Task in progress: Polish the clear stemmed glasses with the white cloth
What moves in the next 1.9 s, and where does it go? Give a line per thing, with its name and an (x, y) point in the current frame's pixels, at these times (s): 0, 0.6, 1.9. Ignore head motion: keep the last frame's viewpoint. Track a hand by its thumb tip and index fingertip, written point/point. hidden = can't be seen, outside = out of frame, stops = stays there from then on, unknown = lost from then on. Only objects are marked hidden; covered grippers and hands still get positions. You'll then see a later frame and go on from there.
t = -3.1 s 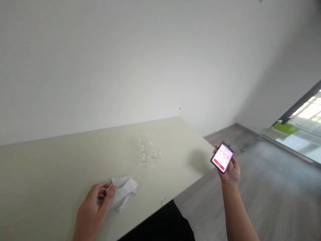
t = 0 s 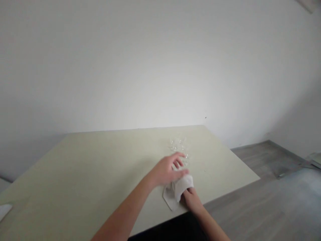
white cloth: (180, 189) (173, 187) (177, 184)
left hand: (186, 172)/(188, 158) (170, 139)/(172, 138) (138, 148)/(132, 142)

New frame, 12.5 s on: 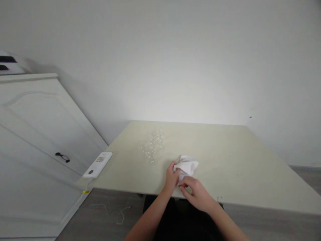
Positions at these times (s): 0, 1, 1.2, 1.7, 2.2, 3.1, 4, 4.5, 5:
white cloth: (186, 167) (199, 179) (194, 178) (193, 178) (191, 177) (191, 178) (182, 178) (193, 184) (197, 185)
clear stemmed glass: (151, 155) (151, 155) (151, 155) (150, 157) (182, 171) (183, 172) (181, 178) (188, 182) (191, 181)
left hand: (180, 168)/(179, 169) (192, 190)/(191, 174) (156, 159)/(143, 156) (157, 157)/(149, 154) (182, 175)/(181, 168) (180, 171)/(183, 168) (183, 181)/(184, 180) (182, 178)/(186, 176) (185, 179)/(187, 173)
right hand: (184, 188)/(181, 189) (200, 173)/(191, 172) (199, 171)/(195, 166) unknown

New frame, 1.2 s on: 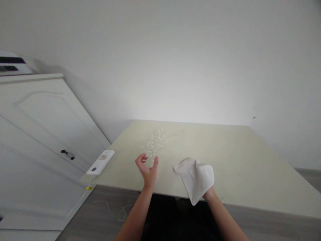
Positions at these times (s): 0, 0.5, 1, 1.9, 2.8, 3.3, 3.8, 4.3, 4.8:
white cloth: (196, 178) (194, 177) (192, 177) (192, 178) (184, 177) (195, 184) (198, 185) (197, 187) (201, 179)
clear stemmed glass: (151, 153) (152, 156) (184, 171) (185, 172) (183, 177) (189, 181) (192, 181) (193, 182) (178, 158)
left hand: (158, 158)/(145, 155) (159, 156)/(151, 153) (184, 174)/(182, 168) (182, 171)/(184, 168) (185, 180)/(185, 180) (184, 178)/(187, 175) (186, 179)/(188, 173) (186, 179)/(189, 174) (185, 164)/(182, 158)

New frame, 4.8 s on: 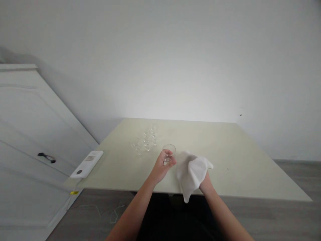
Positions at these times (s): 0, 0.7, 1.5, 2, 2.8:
white cloth: (192, 174) (182, 181) (194, 196) (187, 181) (184, 178)
clear stemmed glass: (169, 155) (176, 162) (185, 164) (186, 165) (196, 136)
left hand: (176, 161)/(173, 155) (180, 167)/(179, 152) (185, 172)/(187, 159) (191, 173)/(186, 155) (201, 138)/(195, 130)
right hand: (192, 166)/(189, 163) (178, 175)/(175, 171) (185, 176)/(182, 183) (187, 167)/(184, 164) (184, 168)/(182, 169)

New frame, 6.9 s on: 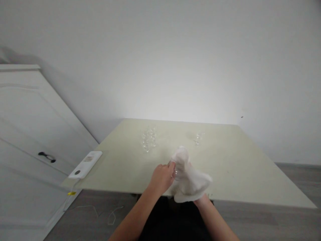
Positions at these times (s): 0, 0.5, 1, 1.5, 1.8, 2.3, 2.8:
white cloth: (189, 179) (182, 183) (179, 180) (181, 181) (187, 181) (187, 184) (185, 179)
clear stemmed glass: (176, 171) hidden hidden hidden hidden hidden (182, 174)
left hand: (171, 171)/(171, 168) (177, 172)/(178, 171) (178, 175)/(178, 175) (180, 176)/(179, 178) (182, 172)/(183, 167) (182, 173)/(182, 171) (178, 173)/(181, 168)
right hand: (178, 177)/(180, 166) (180, 177)/(180, 169) (179, 180)/(179, 171) (180, 180)/(181, 172) (190, 167)/(186, 164) (186, 168)/(184, 164) (185, 175)/(182, 164)

